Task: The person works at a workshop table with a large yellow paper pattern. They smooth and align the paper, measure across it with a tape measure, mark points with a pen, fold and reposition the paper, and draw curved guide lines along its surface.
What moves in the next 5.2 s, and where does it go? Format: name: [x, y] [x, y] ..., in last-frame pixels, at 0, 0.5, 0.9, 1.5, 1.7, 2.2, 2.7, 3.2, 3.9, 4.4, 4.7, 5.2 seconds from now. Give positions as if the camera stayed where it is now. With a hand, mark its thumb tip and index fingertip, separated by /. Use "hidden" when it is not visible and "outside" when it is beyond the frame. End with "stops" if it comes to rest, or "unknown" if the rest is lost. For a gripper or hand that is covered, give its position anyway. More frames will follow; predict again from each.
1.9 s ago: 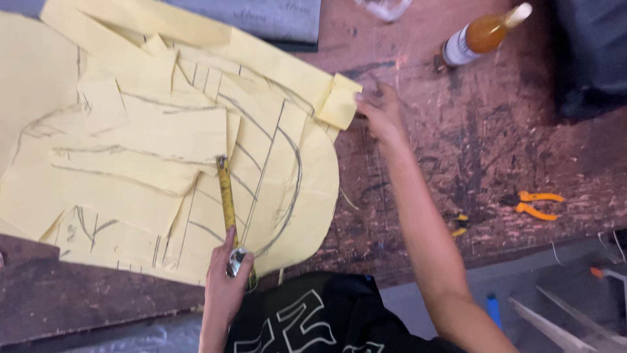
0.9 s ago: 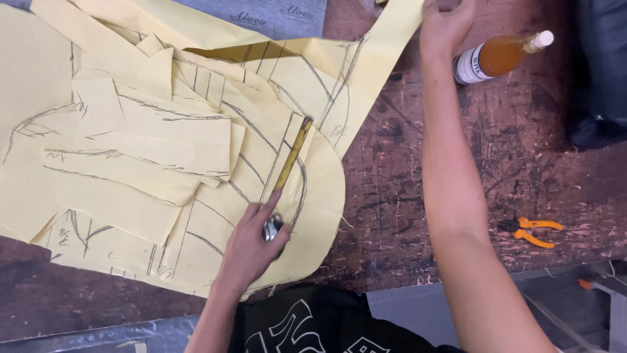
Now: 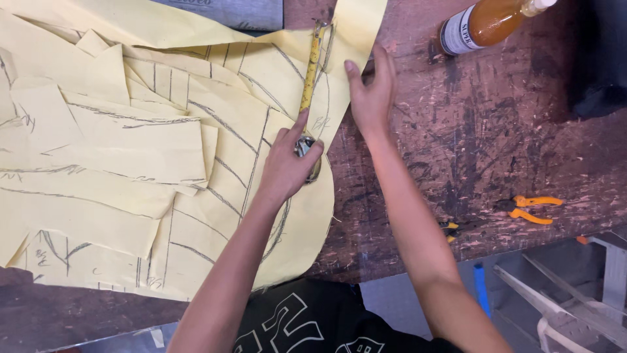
chrome tape measure with yellow blade: [306, 148] [268, 182] [257, 227] [327, 178] [329, 177] [328, 175] [328, 171] [278, 227] outside outside outside outside
yellow paper pattern with long strip: [299, 64] [308, 77] [322, 99] [323, 98] [322, 94] [321, 91] [321, 90] [331, 76] [331, 76] hidden hidden hidden
left hand: [321, 145]/[302, 107] [285, 180]/[267, 139] [274, 226]/[266, 185] [343, 179]/[328, 142] [344, 178]/[329, 142] [343, 176]/[328, 140] [343, 173]/[328, 137] [290, 236]/[282, 186] outside outside outside outside
right hand: [351, 65]/[368, 48] [364, 62]/[363, 62] [384, 102]/[382, 102] [380, 104]/[381, 104] [380, 103]/[381, 105] [381, 103]/[381, 109] [383, 102]/[382, 104] [394, 86]/[392, 88] [204, 204]/[196, 182] outside outside outside

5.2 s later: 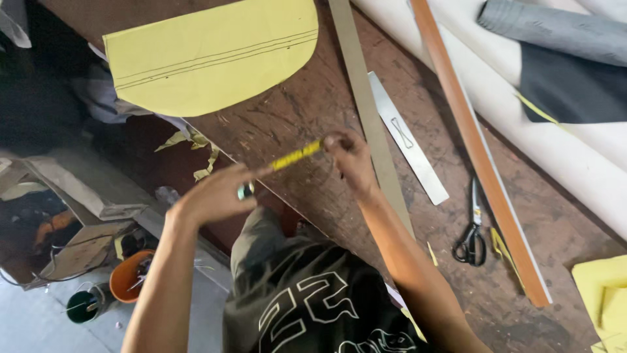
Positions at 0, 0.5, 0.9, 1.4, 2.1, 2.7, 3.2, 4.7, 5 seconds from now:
chrome tape measure with yellow blade: [246, 190] [254, 65] [257, 73] [257, 76] [257, 78] [256, 75] [254, 71] [224, 39] [197, 34]
short black marking pencil: [343, 146] [327, 121] [342, 124] [317, 75] [308, 68] [307, 67] [306, 65] [324, 124] [331, 122]
left hand: [254, 203]/[270, 166] [254, 74]/[274, 58] [256, 78]/[274, 61] [257, 81]/[272, 63] [257, 87]/[272, 66] [254, 83]/[271, 64] [255, 79]/[271, 62] [230, 50]/[246, 28] [202, 49]/[219, 27]
right hand: [331, 145]/[330, 139] [325, 114]/[330, 111] [339, 110]/[340, 103] [312, 74]/[311, 72] [304, 68]/[304, 61] [304, 67]/[304, 60] [304, 66]/[303, 59] [319, 125]/[316, 114] [322, 126]/[325, 118]

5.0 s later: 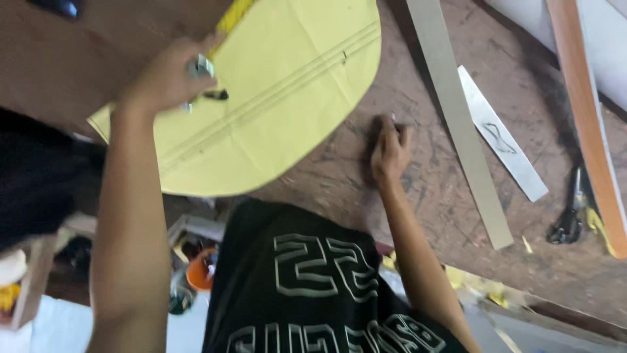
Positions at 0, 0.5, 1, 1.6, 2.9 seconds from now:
chrome tape measure with yellow blade: [201, 68] [165, 141] [204, 130] [193, 160] [171, 21]
short black marking pencil: [396, 124] [405, 130] [372, 139] [357, 152] [363, 122]
left hand: [217, 89]/[223, 42] [177, 151]/[184, 108] [212, 146]/[232, 107] [202, 168]/[220, 132] [205, 60]/outside
right hand: [385, 129]/[387, 119] [399, 136]/[403, 117] [364, 152]/[364, 132] [343, 146]/[357, 138] [359, 130]/[371, 111]

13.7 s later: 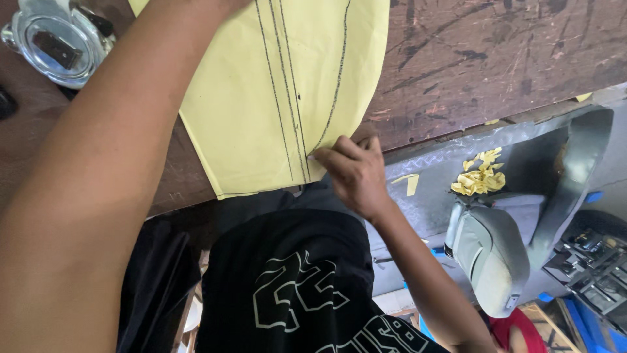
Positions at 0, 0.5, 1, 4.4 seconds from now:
short black marking pencil: [313, 157] [341, 100] [348, 32] outside
right hand: [332, 166]/[317, 154] [351, 106]/[344, 96] [357, 41]/[355, 27] outside

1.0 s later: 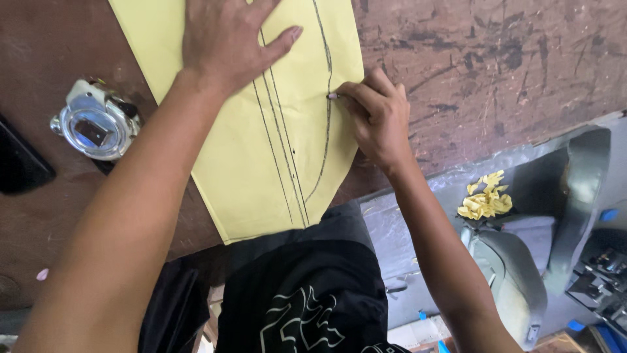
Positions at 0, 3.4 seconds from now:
short black marking pencil: [335, 96] outside
right hand: [343, 102]/[340, 92] outside

